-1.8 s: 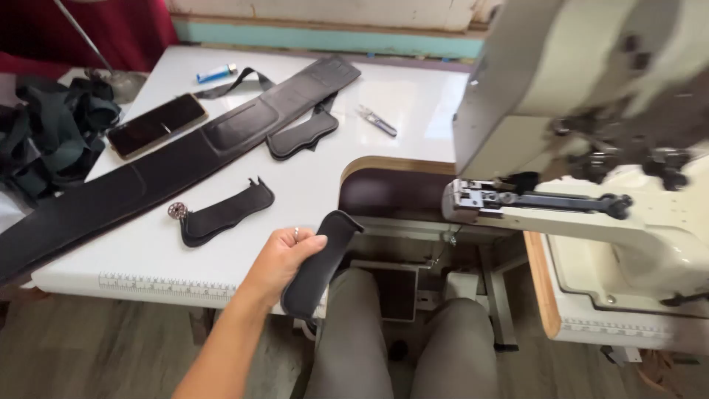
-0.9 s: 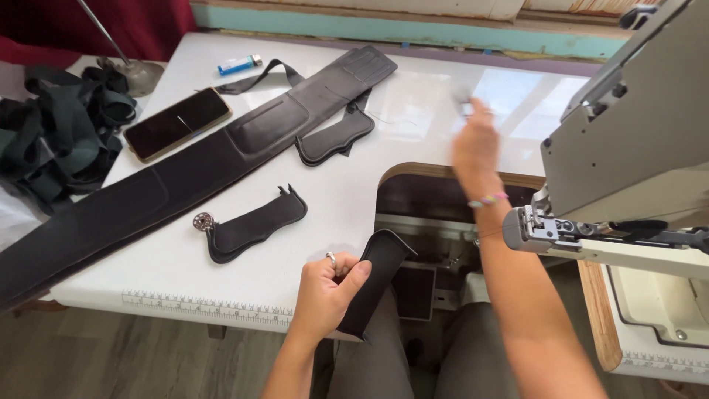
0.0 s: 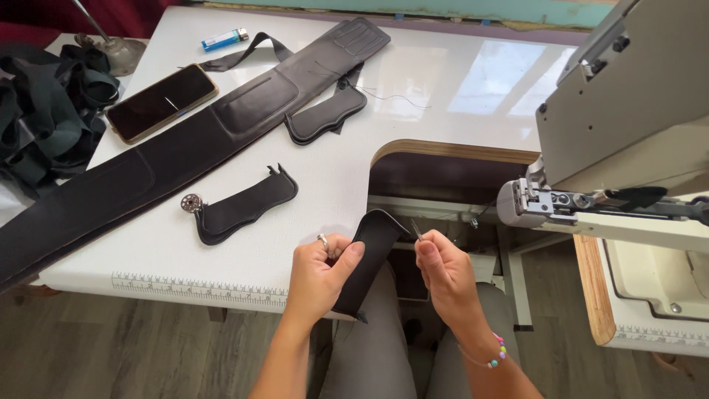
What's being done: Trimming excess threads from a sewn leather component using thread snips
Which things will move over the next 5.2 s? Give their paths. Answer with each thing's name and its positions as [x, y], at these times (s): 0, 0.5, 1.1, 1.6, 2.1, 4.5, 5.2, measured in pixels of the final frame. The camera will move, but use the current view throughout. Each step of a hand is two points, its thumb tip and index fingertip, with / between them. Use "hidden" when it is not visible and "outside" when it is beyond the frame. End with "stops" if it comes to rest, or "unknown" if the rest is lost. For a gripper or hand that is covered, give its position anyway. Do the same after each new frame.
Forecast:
black stitched leather flap: [367, 262] [348, 257] [347, 279] [342, 280] [331, 283] [291, 256] [291, 256]
blue-handled thread snips: [422, 241] [434, 251] [387, 237] [386, 237] [412, 274] [468, 276] [366, 230]
left hand: [359, 245]/[346, 270] [333, 243]/[334, 246] [331, 260]/[330, 261] [326, 260]/[323, 261] [312, 286]/[305, 284] [392, 360]/[390, 327] [342, 336]/[335, 310]
right hand: [426, 241]/[425, 267] [419, 256]/[413, 259] [391, 240]/[388, 256] [390, 236]/[387, 251] [381, 280]/[410, 300] [459, 287]/[460, 256] [365, 249]/[368, 238]

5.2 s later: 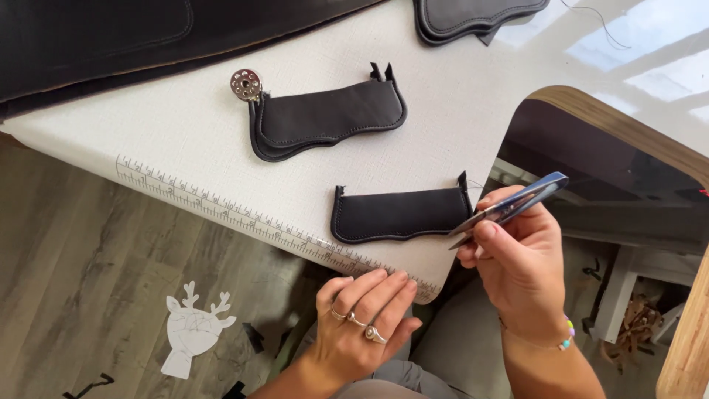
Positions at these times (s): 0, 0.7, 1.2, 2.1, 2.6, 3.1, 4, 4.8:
blue-handled thread snips: [508, 208] [433, 178] [427, 182] [427, 186] [424, 187] [425, 183] [424, 186] [423, 188]
left hand: [419, 322]/[415, 286] [444, 317]/[419, 259] [445, 313]/[422, 256] [445, 311]/[421, 258] [444, 308]/[419, 257] stops
right hand: [479, 224]/[483, 207] [416, 212]/[444, 123] [413, 216]/[439, 137] [412, 221]/[437, 147] [409, 219]/[434, 147] [407, 216]/[437, 143] [406, 218]/[434, 149] [405, 219]/[434, 151]

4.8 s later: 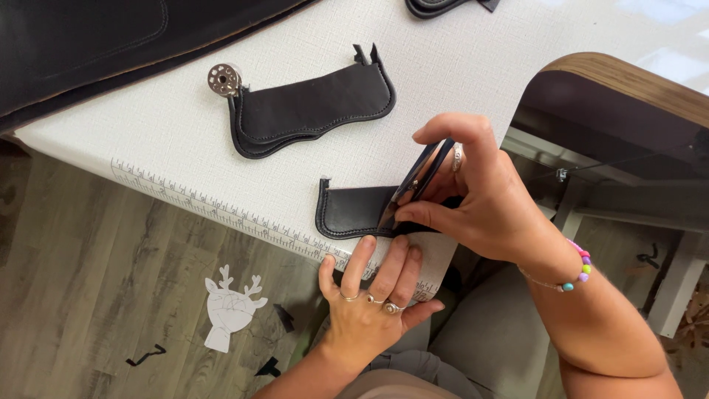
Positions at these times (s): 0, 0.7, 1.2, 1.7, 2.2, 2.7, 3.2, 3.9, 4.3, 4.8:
black stitched leather flap: [379, 209] [379, 209] [379, 209] [379, 209] [379, 209] [379, 209] [379, 209] [405, 222] [411, 249] [391, 273]
blue-handled thread snips: [417, 183] [418, 180] [415, 181] [441, 165] [562, 289] [557, 272] [554, 275] [524, 231] [536, 243] [534, 274]
left hand: [444, 305]/[416, 254] [444, 302]/[415, 252] [444, 302]/[415, 252] [441, 301]/[415, 251] [409, 320]/[387, 253] [380, 322]/[354, 275] [382, 368]/[382, 340] [359, 262]/[327, 213] [324, 285]/[326, 250] [304, 313]/[296, 276]
right hand: [399, 216]/[426, 142] [400, 214]/[430, 139] [397, 216]/[422, 142] [418, 201]/[466, 107] [558, 295]/[540, 287] [542, 274]/[528, 278] [559, 267]/[529, 284] [474, 227]/[483, 215] [481, 240]/[491, 235] [478, 266]/[472, 245]

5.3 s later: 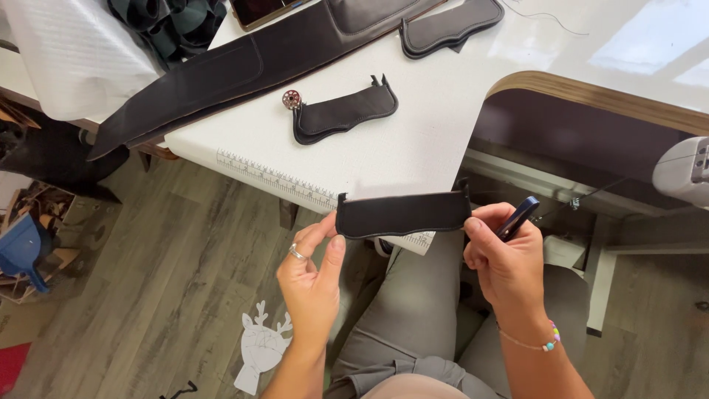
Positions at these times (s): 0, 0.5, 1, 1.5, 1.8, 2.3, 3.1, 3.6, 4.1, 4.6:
black stitched leather flap: [403, 214] [399, 217] [363, 227] [417, 185] [416, 175] [410, 176] [422, 171] [416, 173] [403, 178] [403, 178]
blue-handled thread snips: [512, 224] [504, 222] [462, 250] [505, 244] [509, 256] [482, 288] [526, 276] [500, 228] [449, 208] [442, 221]
left hand: [338, 240]/[334, 217] [336, 242]/[331, 217] [378, 250]/[358, 229] [394, 186]/[400, 174] [366, 178]/[363, 171] [383, 230]/[362, 214] [418, 204]/[410, 180] [402, 186]/[401, 170] [430, 208]/[423, 196] [433, 219]/[417, 201]
right hand: [470, 221]/[475, 222] [463, 224]/[471, 226] [423, 258]/[436, 251] [481, 237]/[475, 233] [514, 245]/[488, 256] [477, 288]/[485, 279] [543, 276]/[542, 272] [488, 244]/[512, 241] [434, 205]/[444, 216] [425, 246]/[444, 227]

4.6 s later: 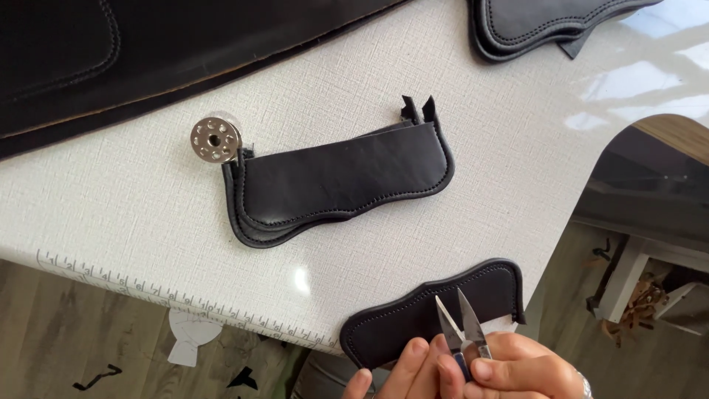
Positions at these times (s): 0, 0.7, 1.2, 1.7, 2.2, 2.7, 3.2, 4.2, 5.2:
right hand: [446, 390]/[475, 365] [430, 360]/[462, 369] [433, 361]/[458, 373] [437, 345]/[457, 378] [438, 348]/[461, 386] [438, 346]/[461, 383] [446, 352]/[464, 387] [446, 348]/[461, 389] [443, 342]/[465, 387]

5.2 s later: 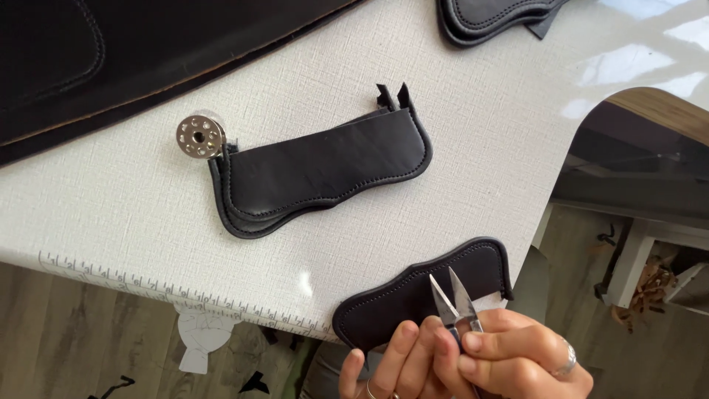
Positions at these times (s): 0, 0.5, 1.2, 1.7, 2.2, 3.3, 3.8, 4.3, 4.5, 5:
left hand: [460, 342]/[445, 340] [458, 340]/[440, 339] [453, 342]/[437, 341] [458, 346]/[438, 338] [454, 338]/[441, 339] [455, 343]/[440, 340] [448, 341]/[441, 335] [450, 335]/[442, 337] stops

